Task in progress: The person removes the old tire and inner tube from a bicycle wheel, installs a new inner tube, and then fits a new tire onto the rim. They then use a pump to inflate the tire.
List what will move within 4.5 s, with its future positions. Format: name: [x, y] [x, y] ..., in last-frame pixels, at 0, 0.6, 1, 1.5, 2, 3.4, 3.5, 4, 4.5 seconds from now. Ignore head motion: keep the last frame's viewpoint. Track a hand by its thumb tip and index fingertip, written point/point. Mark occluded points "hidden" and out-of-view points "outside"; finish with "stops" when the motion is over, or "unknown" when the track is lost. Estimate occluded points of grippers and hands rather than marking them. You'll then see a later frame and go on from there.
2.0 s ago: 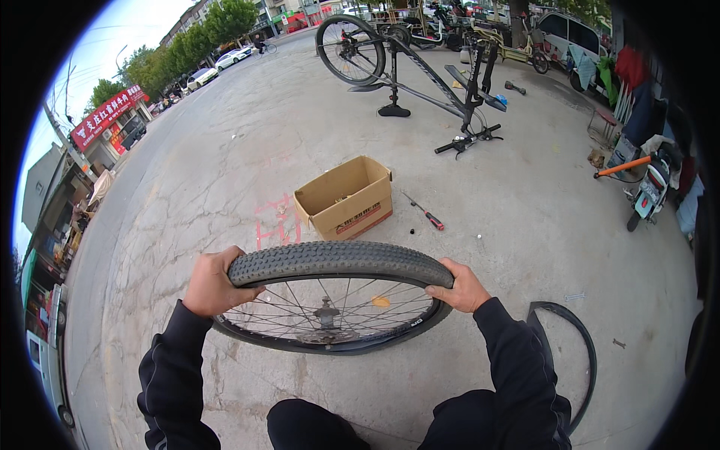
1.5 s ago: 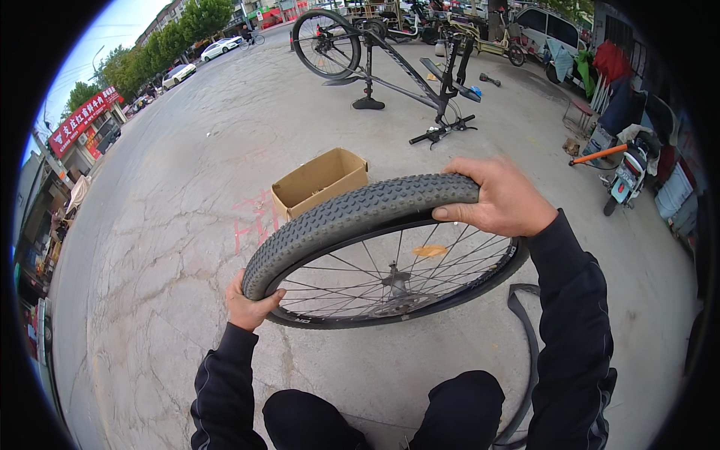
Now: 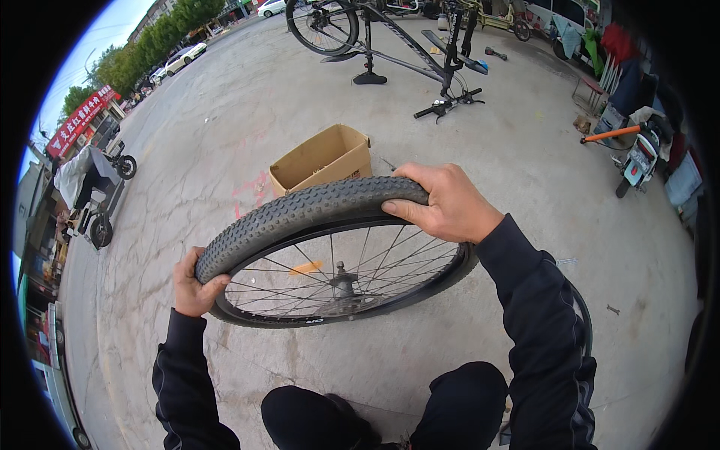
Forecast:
bicycle wheel with knobby black tire: [340, 264] [327, 268] [373, 261] [371, 267] [376, 249] [354, 239] [354, 237] [353, 242] [352, 247]
left hand: [231, 277]/[210, 261] [219, 288]/[199, 275] [260, 308]/[247, 287] [312, 253]/[296, 215] [310, 228]/[291, 203] [303, 198]/[288, 184] [298, 200]/[282, 185] [274, 227]/[254, 211] [290, 211]/[270, 202]
right hand: [390, 211]/[393, 184] [400, 202]/[407, 186] [383, 217]/[402, 182] [337, 244]/[343, 197] [384, 201]/[403, 168] [354, 180]/[381, 151] [371, 179]/[389, 147] [354, 177]/[373, 161] [376, 190]/[394, 167]

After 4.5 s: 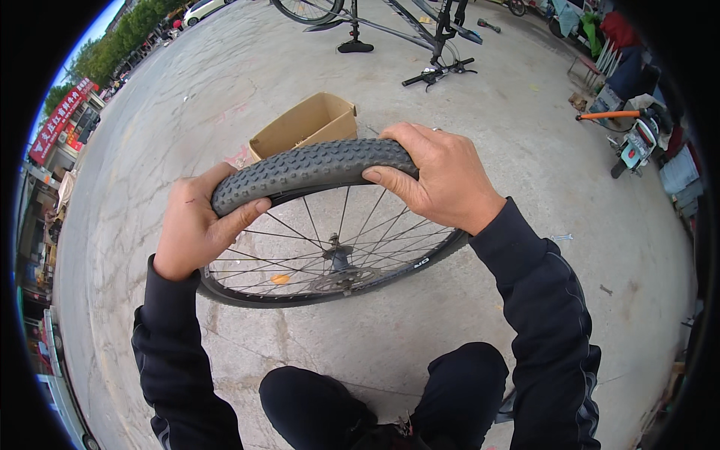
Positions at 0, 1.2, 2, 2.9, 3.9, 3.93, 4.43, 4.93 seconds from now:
bicycle wheel with knobby black tire: [338, 238] [321, 237] [328, 239] [335, 240] [326, 237] [326, 238] [324, 238] [317, 235]
left hand: [265, 201]/[243, 191] [245, 196]/[222, 201] [268, 184]/[259, 178] [293, 191]/[277, 174] [285, 180]/[262, 177] [292, 180]/[269, 175] [287, 174]/[259, 180] [284, 187]/[263, 169]
right hand: [364, 173]/[385, 144] [301, 169]/[341, 152] [299, 180]/[337, 156] [317, 193]/[353, 159] [333, 176]/[368, 159] [333, 176]/[369, 159] [333, 175]/[365, 161] [323, 192]/[364, 166]

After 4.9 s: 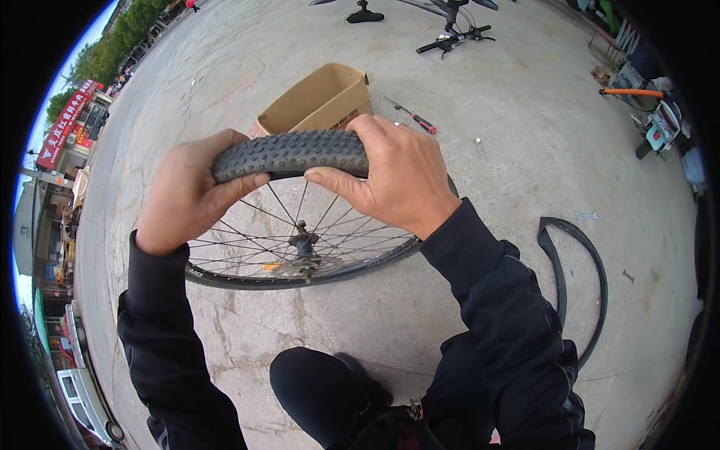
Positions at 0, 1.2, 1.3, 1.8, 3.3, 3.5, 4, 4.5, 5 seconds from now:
bicycle wheel with knobby black tire: [306, 225] [292, 226] [289, 227] [289, 232] [320, 219] [329, 216] [360, 208] [395, 180] [409, 200]
left hand: [266, 176]/[244, 159] [251, 181]/[216, 172] [247, 181]/[212, 173] [247, 189]/[216, 158] [166, 241]/[193, 239] [178, 255]/[194, 239] [251, 244]/[240, 232] [293, 271]/[286, 235] [332, 203]/[295, 165]
right hand: [309, 178]/[357, 144] [351, 180]/[366, 160] [357, 183]/[367, 158] [378, 202]/[385, 167] [489, 130]/[472, 143] [498, 135]/[481, 145] [450, 198]/[449, 201] [374, 190]/[388, 169] [414, 168]/[423, 157]

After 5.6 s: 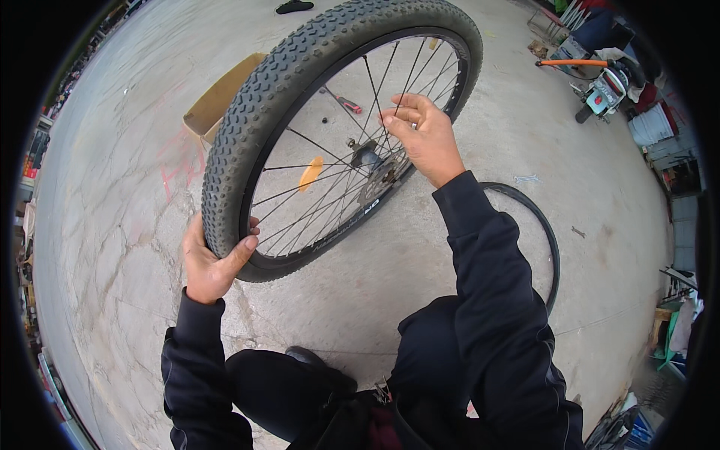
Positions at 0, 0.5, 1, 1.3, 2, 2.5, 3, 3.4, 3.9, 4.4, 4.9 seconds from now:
bicycle wheel with knobby black tire: [354, 152] [375, 137] [419, 155] [445, 143] [424, 140] [458, 119] [543, 131] [585, 142] [651, 179] [664, 182] [674, 187]
left hand: [256, 239]/[238, 210] [286, 199]/[298, 161] [334, 279]/[325, 240] [383, 211]/[382, 133] [379, 160]/[374, 150] [443, 98]/[428, 94] [587, 102]/[575, 98] [616, 121]/[603, 115] [670, 178]/[667, 173] [684, 179]/[683, 177] [688, 183]/[687, 182]
right hand: [388, 114]/[395, 102] [486, 119]/[471, 126] [558, 192]/[500, 175] [520, 280]/[484, 243] outside [634, 350]/[621, 359] [583, 368]/[574, 383] [675, 318]/[670, 323] [660, 326]/[659, 327] [675, 305]/[673, 307] [689, 270]/[688, 272]

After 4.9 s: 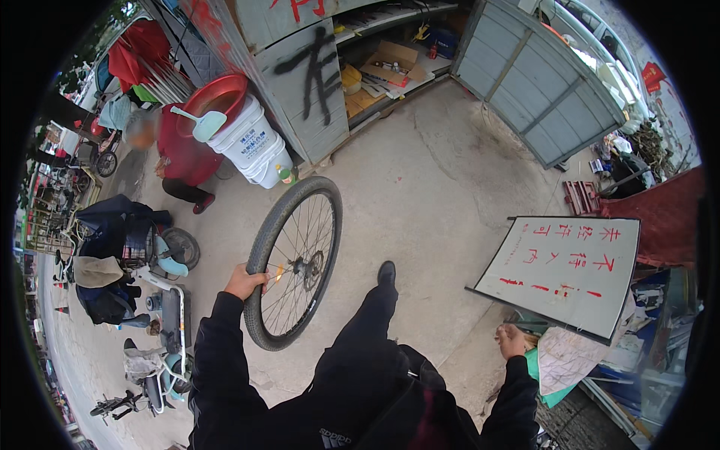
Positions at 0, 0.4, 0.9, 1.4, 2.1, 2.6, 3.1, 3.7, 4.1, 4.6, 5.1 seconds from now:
bicycle wheel with knobby black tire: [297, 265] [332, 228] [344, 196] [359, 208] [375, 230] stops
air pump hose with red valve chuck: hidden hidden hidden hidden hidden hidden hidden hidden [377, 38] [380, 23] [393, 30]
left hand: [268, 276]/[267, 273] [341, 239]/[333, 231] [362, 216]/[355, 208] [400, 246]/[399, 249] [417, 291]/[416, 294] [405, 308]/[396, 305] [425, 276]/[412, 279] [419, 275]/[417, 287] [407, 302]/[401, 313] [395, 294]/[392, 309] [382, 287]/[377, 297]
right hand: [499, 327]/[498, 329] [526, 278]/[526, 279] [518, 154]/[520, 155] [463, 140]/[463, 140] [408, 135]/[409, 134] [381, 112]/[382, 113] [340, 80]/[334, 74] [354, 41]/[346, 39] [370, 45]/[370, 45] [368, 22]/[365, 20] [379, 25]/[375, 23]

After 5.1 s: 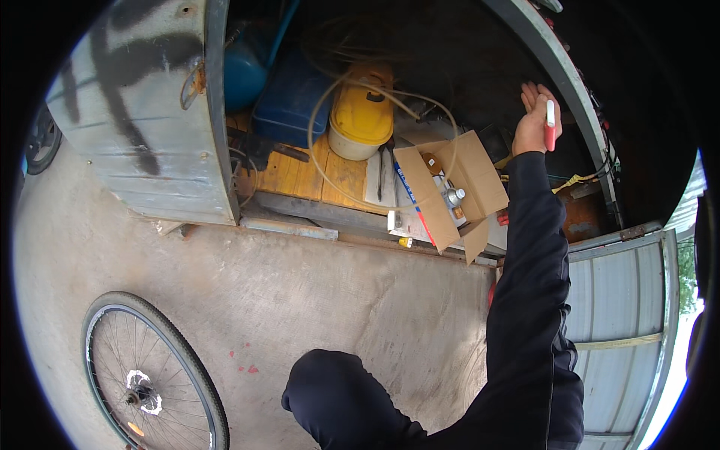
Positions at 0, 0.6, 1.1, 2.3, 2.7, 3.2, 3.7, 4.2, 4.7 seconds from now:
bicycle wheel with knobby black tire: [148, 388] [148, 388] [148, 388] [148, 388] [148, 392] [129, 420] outside [83, 429] [74, 398]
air pump hose with red valve chuck: [549, 133] [627, 386] [578, 430] [137, 446] [168, 448] [161, 445] outside outside [117, 445]
left hand: [136, 439]/[127, 436] [103, 413]/[91, 408] [159, 386]/[143, 365] outside [204, 440]/[207, 435] outside unknown
right hand: [541, 92]/[535, 82] [681, 276]/[684, 204] [520, 406]/[470, 355] outside outside/[175, 444] [165, 449]/[173, 446] outside outside [112, 436]/outside

